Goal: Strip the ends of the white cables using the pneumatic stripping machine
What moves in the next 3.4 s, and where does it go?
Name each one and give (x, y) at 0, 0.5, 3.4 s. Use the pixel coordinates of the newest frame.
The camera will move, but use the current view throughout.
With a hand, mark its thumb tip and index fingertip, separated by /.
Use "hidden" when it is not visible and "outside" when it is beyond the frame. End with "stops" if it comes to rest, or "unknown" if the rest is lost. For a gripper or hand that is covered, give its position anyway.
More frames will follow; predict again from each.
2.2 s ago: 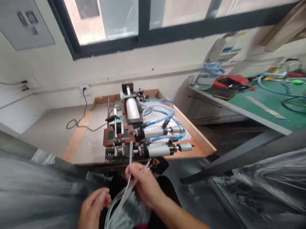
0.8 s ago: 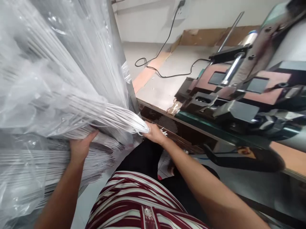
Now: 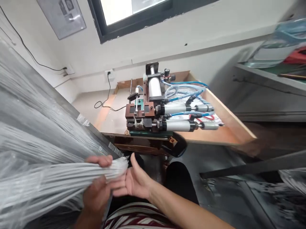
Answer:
large bundle of white cables: (81, 175) (124, 188) (111, 137)
left hand: (102, 174)/(97, 162) (104, 195)/(104, 186) (119, 139)/(117, 133)
right hand: (135, 155)/(115, 175) (119, 166)/(121, 168) (137, 141)/(134, 151)

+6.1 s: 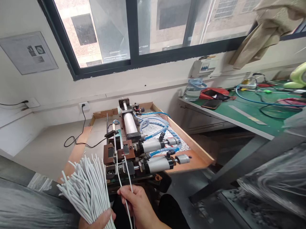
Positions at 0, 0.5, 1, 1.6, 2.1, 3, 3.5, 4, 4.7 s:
right hand: (121, 186)/(119, 195) (120, 187)/(120, 196) (116, 186)/(117, 193) (119, 180)/(122, 190) (118, 185)/(119, 194) (118, 183)/(120, 190) (119, 184)/(119, 191) (116, 186)/(117, 194) (115, 188)/(116, 196)

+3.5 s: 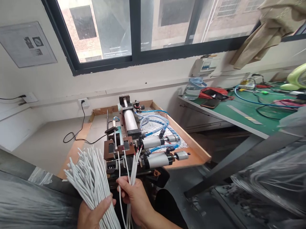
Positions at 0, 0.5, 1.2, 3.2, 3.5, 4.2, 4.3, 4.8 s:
large bundle of white cables: (95, 190) (97, 188) (97, 189) (96, 190) (96, 190) (95, 191) (92, 189) (87, 189)
small bunch of stripped white cables: (131, 179) (129, 180) (128, 181) (131, 181) (133, 183) (133, 185) (134, 189) (131, 204)
single white cable: hidden hidden hidden hidden hidden (120, 183) (120, 188) (116, 207)
right hand: (119, 179)/(119, 185) (117, 180)/(118, 188) (116, 183)/(117, 190) (118, 184)/(118, 190) (120, 185)/(119, 191) (121, 187)/(117, 193) (122, 195)/(118, 202) (120, 218)/(123, 225)

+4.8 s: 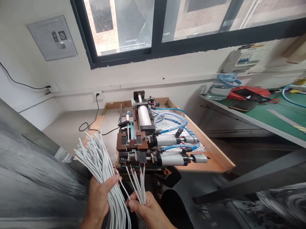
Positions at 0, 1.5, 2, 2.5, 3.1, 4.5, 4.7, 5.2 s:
large bundle of white cables: (102, 172) (96, 164) (97, 155) (103, 144) (107, 134) (97, 172) (105, 170) (101, 171)
small bunch of stripped white cables: (141, 193) (185, 198) hidden hidden hidden hidden hidden hidden
single white cable: (126, 193) (130, 188) (127, 173) (125, 166) (120, 157) (133, 195) (138, 195) (134, 178)
red-handled scissors: hidden hidden hidden (171, 112) (128, 130) (193, 156) (187, 143) (187, 143)
left hand: (117, 175)/(114, 169) (113, 169)/(106, 161) (110, 156)/(106, 149) (113, 145)/(110, 140) (117, 137)/(116, 131) (113, 174)/(109, 170) (120, 173)/(116, 169) (115, 173)/(110, 168)
right hand: (130, 203)/(132, 210) (208, 158)/(203, 165) unknown

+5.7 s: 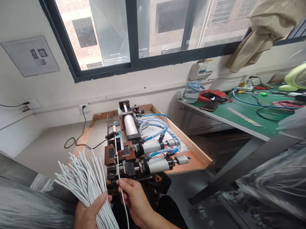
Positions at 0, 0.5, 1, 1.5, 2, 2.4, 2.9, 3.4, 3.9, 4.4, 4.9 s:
large bundle of white cables: (89, 191) (96, 194) (94, 192) (94, 198) (93, 194) (98, 197) (94, 197) (93, 191) (98, 190) stops
single white cable: (120, 188) (126, 186) hidden hidden hidden hidden hidden hidden hidden hidden hidden
small bunch of stripped white cables: hidden hidden (124, 182) (131, 188) (130, 183) (130, 188) (132, 188) (134, 183) (131, 186) (129, 183) (133, 182)
left hand: (107, 192)/(102, 190) (115, 199)/(111, 190) (112, 197)/(107, 190) (114, 204)/(109, 197) (112, 199)/(106, 190) (116, 204)/(114, 194) (113, 202)/(110, 198) (112, 198)/(107, 192) (113, 197)/(111, 191) (112, 196)/(108, 194) (112, 194)/(109, 188)
right hand: (120, 179)/(117, 183) (117, 188)/(117, 196) (119, 176)/(116, 185) (120, 182)/(118, 188) (120, 177)/(118, 181) (119, 186)/(119, 192) (120, 187)/(119, 192) (121, 180)/(121, 188) (119, 184)/(119, 192) (118, 180)/(117, 188) (121, 178)/(121, 187)

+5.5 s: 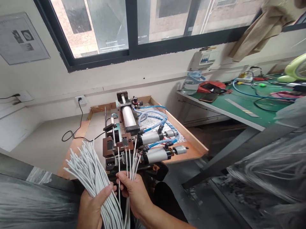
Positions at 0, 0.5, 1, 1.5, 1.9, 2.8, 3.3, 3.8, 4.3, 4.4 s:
small bunch of stripped white cables: (131, 176) (126, 176) (131, 172) (127, 177) (131, 176) (135, 180) (135, 178) (127, 178) (132, 172) (132, 172)
left hand: (112, 184)/(110, 179) (113, 183)/(109, 180) (111, 181)/(106, 176) (115, 189)/(112, 179) (112, 189)/(109, 185) (113, 187)/(110, 184) (112, 188)/(110, 184) (114, 188)/(112, 185) (110, 182)/(106, 178) (111, 182)/(106, 178)
right hand: (119, 173)/(118, 179) (114, 178)/(113, 181) (120, 169)/(120, 177) (116, 176)/(117, 183) (119, 174)/(118, 179) (122, 179)/(120, 186) (122, 178)/(121, 185) (115, 183)/(116, 188) (119, 169)/(120, 176) (119, 169)/(120, 176)

